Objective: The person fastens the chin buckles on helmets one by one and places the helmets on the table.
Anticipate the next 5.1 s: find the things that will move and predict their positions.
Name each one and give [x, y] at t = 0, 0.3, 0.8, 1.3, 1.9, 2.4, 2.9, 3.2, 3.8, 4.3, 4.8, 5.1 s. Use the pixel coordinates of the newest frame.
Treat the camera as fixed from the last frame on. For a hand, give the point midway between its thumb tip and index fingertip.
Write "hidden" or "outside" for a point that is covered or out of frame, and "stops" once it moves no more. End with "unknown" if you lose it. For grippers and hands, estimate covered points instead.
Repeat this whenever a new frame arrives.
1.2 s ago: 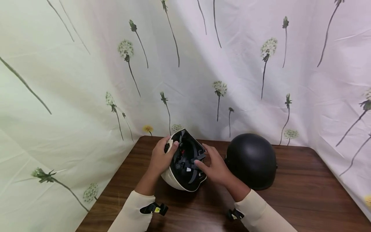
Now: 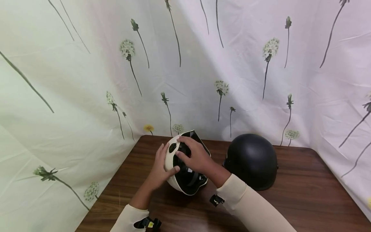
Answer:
white helmet: [186, 163] [185, 163] [183, 162] [178, 159] [188, 158] [190, 160] [190, 164] [192, 168] [194, 167] [195, 161] stops
left hand: [166, 152] [162, 164] [161, 161] [158, 153] [171, 153] [181, 154] [184, 158] [184, 161] [188, 162] [190, 156] unknown
right hand: [169, 146] [169, 146] [170, 147] [180, 146] [197, 150] [205, 155] [206, 160] [215, 155] [218, 155] [223, 155] [231, 155] [237, 155]

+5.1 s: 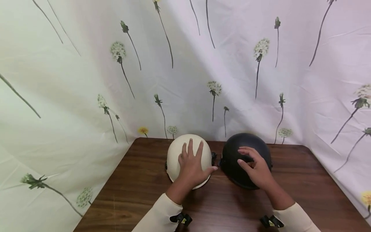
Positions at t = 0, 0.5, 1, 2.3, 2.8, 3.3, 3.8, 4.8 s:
left hand: [202, 154] [218, 157] [224, 158] [229, 158] [232, 159] [234, 162] [235, 162] [243, 159]
right hand: [231, 155] [242, 156] [249, 153] [260, 154] [257, 155] [257, 157] [259, 155] [256, 152]

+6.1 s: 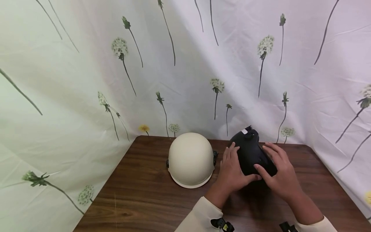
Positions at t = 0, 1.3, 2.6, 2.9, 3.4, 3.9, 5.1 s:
black helmet: [253, 158] [266, 163] stops
left hand: [241, 159] [240, 155] [237, 152] [236, 155] [236, 154] [234, 153] [234, 142]
right hand: [251, 156] [275, 156] [297, 177] [293, 179] [286, 183] [299, 182] [322, 180]

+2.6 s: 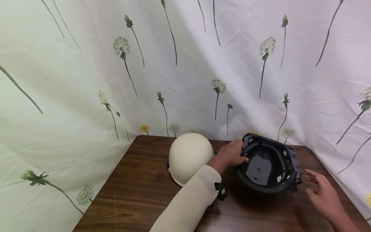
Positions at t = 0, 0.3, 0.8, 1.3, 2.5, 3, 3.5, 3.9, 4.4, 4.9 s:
left hand: [238, 153] [237, 156] [237, 155] [235, 154] [235, 143] [234, 148] [232, 139] [238, 140] [244, 145] [244, 150]
right hand: [298, 178] [294, 180] [287, 185] [300, 184] [324, 182] [323, 180] [333, 160] [323, 165] [303, 157] [282, 164]

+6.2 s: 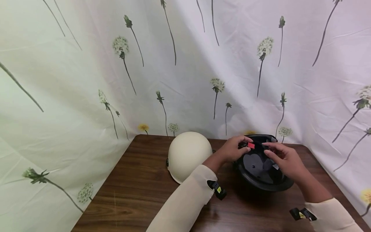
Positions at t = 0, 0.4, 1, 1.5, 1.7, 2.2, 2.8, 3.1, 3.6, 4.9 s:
left hand: [244, 145] [244, 146] [243, 147] [244, 149] [245, 148] [246, 147] [243, 148] [240, 148] [237, 152] [236, 161]
right hand: [257, 147] [253, 146] [252, 147] [250, 148] [249, 148] [251, 147] [257, 150] [264, 153] [277, 158] [284, 152]

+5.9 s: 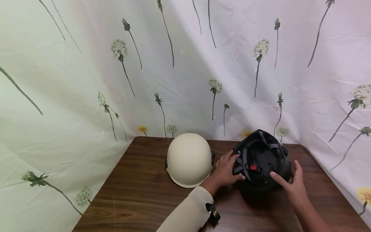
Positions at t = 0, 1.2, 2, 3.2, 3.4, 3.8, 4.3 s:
left hand: [234, 164] [236, 153] [259, 132] [254, 135] [250, 135] [243, 137] [238, 145]
right hand: [278, 163] [273, 172] [271, 169] [262, 173] [262, 173] [262, 174] [258, 177]

